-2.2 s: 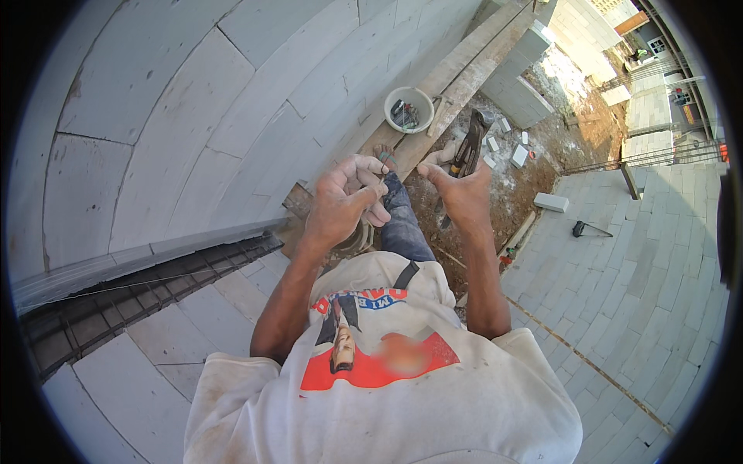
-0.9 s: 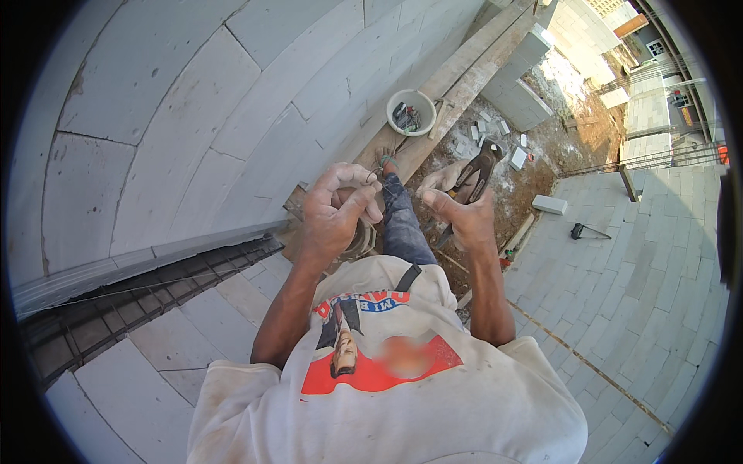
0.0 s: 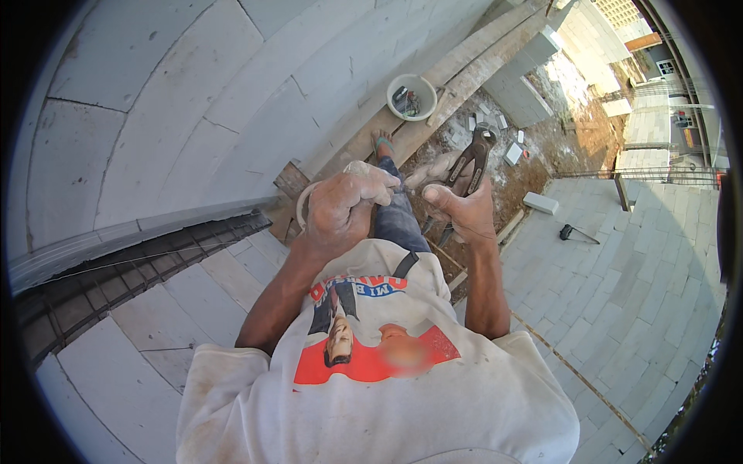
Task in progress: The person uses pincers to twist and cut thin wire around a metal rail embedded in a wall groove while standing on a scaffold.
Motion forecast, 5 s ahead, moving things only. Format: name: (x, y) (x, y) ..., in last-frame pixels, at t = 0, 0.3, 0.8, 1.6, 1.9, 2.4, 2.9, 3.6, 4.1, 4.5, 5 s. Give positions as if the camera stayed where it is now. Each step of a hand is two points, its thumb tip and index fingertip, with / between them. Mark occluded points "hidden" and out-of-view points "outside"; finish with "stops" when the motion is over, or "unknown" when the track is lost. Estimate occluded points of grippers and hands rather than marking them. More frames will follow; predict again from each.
metal pincers: (469, 166) (474, 168) (453, 173) (436, 187) (445, 172) (439, 168) (439, 163) (454, 150) (456, 151) (453, 157) (441, 152)
thin wire with nails: (392, 187) (398, 175) (382, 177) (349, 144) (361, 154) (368, 162) (367, 154) (381, 173) (398, 197) (412, 182) (403, 164)
left hand: (366, 185)/(379, 194) (384, 188)/(390, 172) (363, 162)/(392, 170) (357, 154)/(375, 160) (365, 157)/(375, 160) (367, 166)/(375, 155) (373, 179)/(372, 157) (371, 176)/(382, 167) (391, 189)/(401, 191) (406, 191)/(414, 194) (398, 178)/(397, 179)
right hand: (427, 189)/(430, 173) (418, 189)/(432, 169) (408, 181)/(419, 166) (393, 191)/(402, 176) (403, 184)/(414, 168) (402, 181)/(405, 169) (405, 180)/(408, 178) (416, 163)/(419, 158) (415, 157)/(416, 156) (421, 159)/(421, 158) (413, 158)/(405, 157)

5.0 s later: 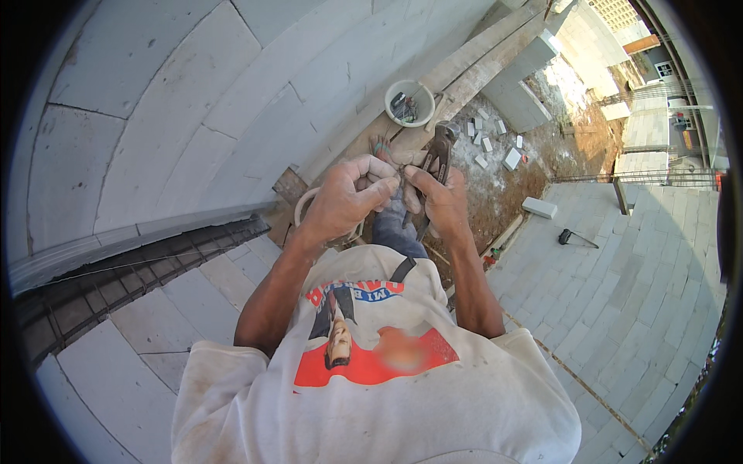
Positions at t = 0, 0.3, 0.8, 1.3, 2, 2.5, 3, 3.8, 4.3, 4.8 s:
metal pincers: (437, 160) (429, 168) (431, 163) (426, 158) (411, 142) (417, 135) (439, 161) (465, 176) (459, 188) (434, 191)
thin wire with nails: (398, 172) (380, 166) (378, 166) (373, 167) (320, 145) (323, 147) (354, 152) (398, 180) (398, 202) (399, 191)
left hand: (394, 187)/(393, 187) (385, 175)/(383, 163) (376, 176)/(375, 160) (366, 172)/(365, 164) (338, 161)/(340, 158) (356, 166)/(356, 163) (382, 162)/(377, 158) (404, 190)/(408, 173) (405, 203)/(410, 203) (403, 202)/(401, 196)
right hand: (409, 166)/(401, 165) (391, 184)/(394, 173) (394, 176)/(395, 174) (390, 173)/(392, 164) (378, 157)/(382, 160) (387, 146)/(391, 145) (407, 174)/(412, 174) (444, 176)/(445, 176) (433, 200)/(436, 199) (412, 211)/(415, 212)

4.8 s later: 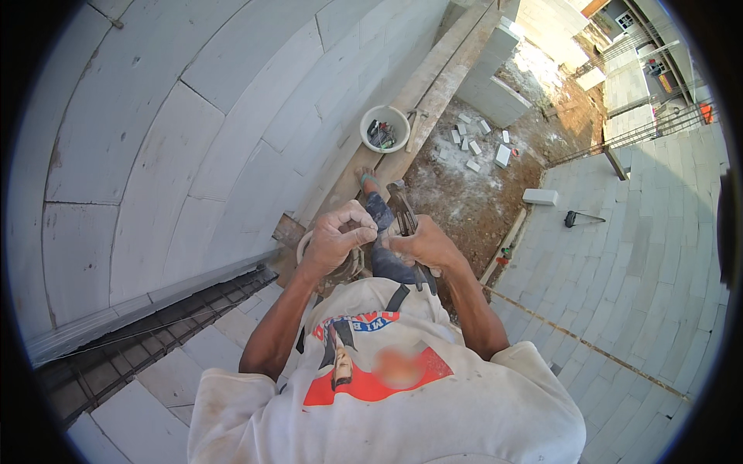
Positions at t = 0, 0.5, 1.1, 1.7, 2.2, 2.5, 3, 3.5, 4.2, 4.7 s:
metal pincers: (406, 220) (426, 207) (471, 196) (484, 218) (462, 271) (463, 288) (465, 317) (446, 370) (426, 378) (432, 387)
thin wire with nails: (371, 229) (402, 220) (397, 109) hidden hidden hidden hidden hidden hidden hidden
left hand: (377, 238)/(375, 233) (394, 221)/(391, 217) (408, 117)/(402, 115) (327, 278)/(322, 275) (319, 289)/(316, 286) (332, 303)/(327, 300) (325, 314)/(325, 312) (393, 288)/(389, 286) (427, 311)/(420, 302) (456, 316)/(451, 309)
right hand: (389, 244)/(393, 244) (402, 222)/(407, 225) (455, 200)/(460, 204) (473, 220)/(476, 225) (455, 277)/(458, 283) (452, 350)/(457, 354) (462, 330)/(460, 331) (441, 370)/(441, 371) (420, 382)/(417, 380) (429, 387)/(424, 386)

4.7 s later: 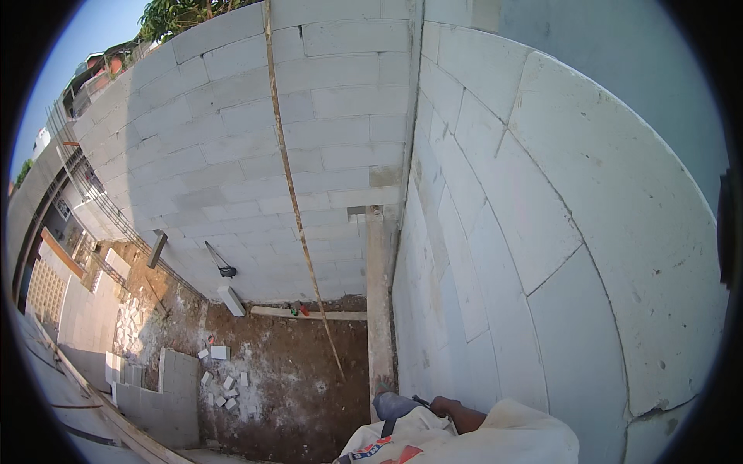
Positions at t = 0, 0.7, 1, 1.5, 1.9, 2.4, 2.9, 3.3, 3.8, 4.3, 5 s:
metal pincers: (427, 405) (432, 355) (432, 328) (431, 285) (417, 229) (403, 199) (410, 167) (410, 167) (408, 164) (403, 169) (367, 241)
left hand: (339, 455)/(337, 459) (332, 367)/(329, 369) (334, 365)/(331, 371) (346, 285)/(345, 287) (340, 258)/(339, 264) (327, 278)/(325, 282) (334, 227)/(334, 232) (336, 231)/(336, 237) (339, 222)/(339, 228) (339, 231)/(338, 237) (354, 228)/(357, 233)
right hand: (428, 413)/(432, 410) (433, 366)/(433, 365) (434, 370)/(436, 369) (431, 284)/(432, 285) (414, 231)/(414, 235) (403, 199)/(402, 202) (407, 168)/(408, 170) (407, 166)/(411, 169) (406, 164)/(408, 168) (397, 172)/(397, 174) (369, 239)/(372, 245)

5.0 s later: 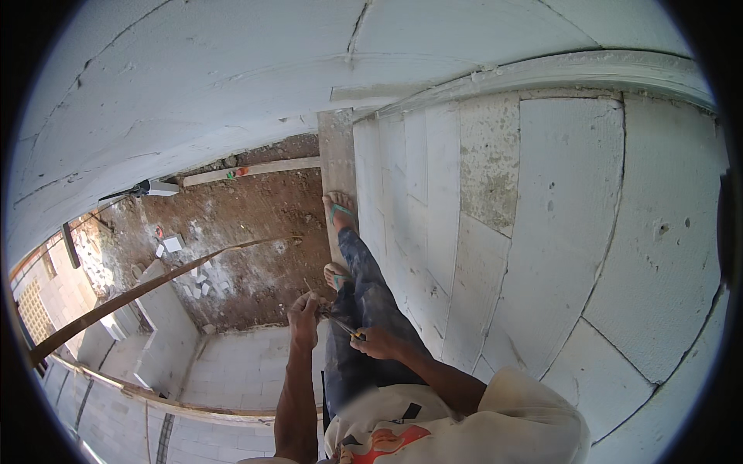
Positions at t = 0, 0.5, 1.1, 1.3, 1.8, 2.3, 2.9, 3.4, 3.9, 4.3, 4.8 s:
metal pincers: (345, 328) (347, 266) (388, 137) (389, 136) (396, 138) (404, 139) (386, 137) (392, 133) (381, 147) (387, 131) (390, 121)
thin wire with nails: (311, 292) (299, 263) (341, 304) (342, 303) stops
left hand: (313, 293)/(319, 291) (305, 269)/(308, 266) (339, 310)/(340, 307) stops
right hand: (351, 343)/(357, 344) (347, 273)/(346, 277) (382, 140)/(380, 138) (381, 138)/(380, 137) (385, 143)/(385, 146) (395, 145)/(393, 148) (381, 141)/(379, 146) (388, 135)/(385, 134) (380, 144)/(376, 143) (381, 127)/(382, 126) (380, 116)/(381, 114)

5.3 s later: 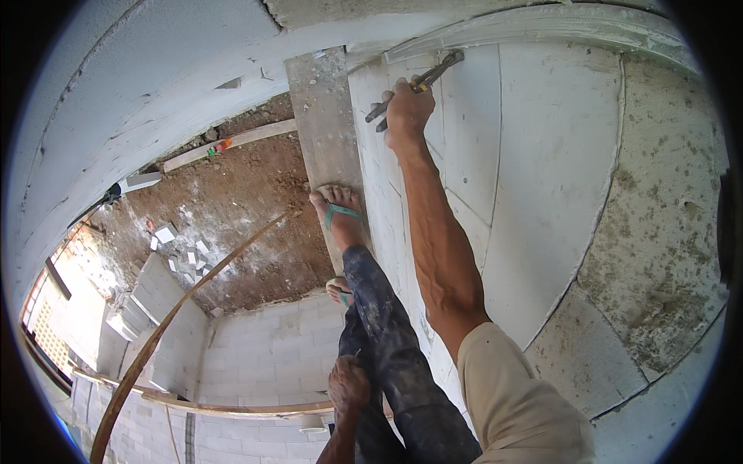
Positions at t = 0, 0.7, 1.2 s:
metal pincers: (420, 84) (424, 87) (433, 96)
right hand: (401, 81)/(407, 78) (412, 83)/(411, 81) (413, 93)/(411, 91)

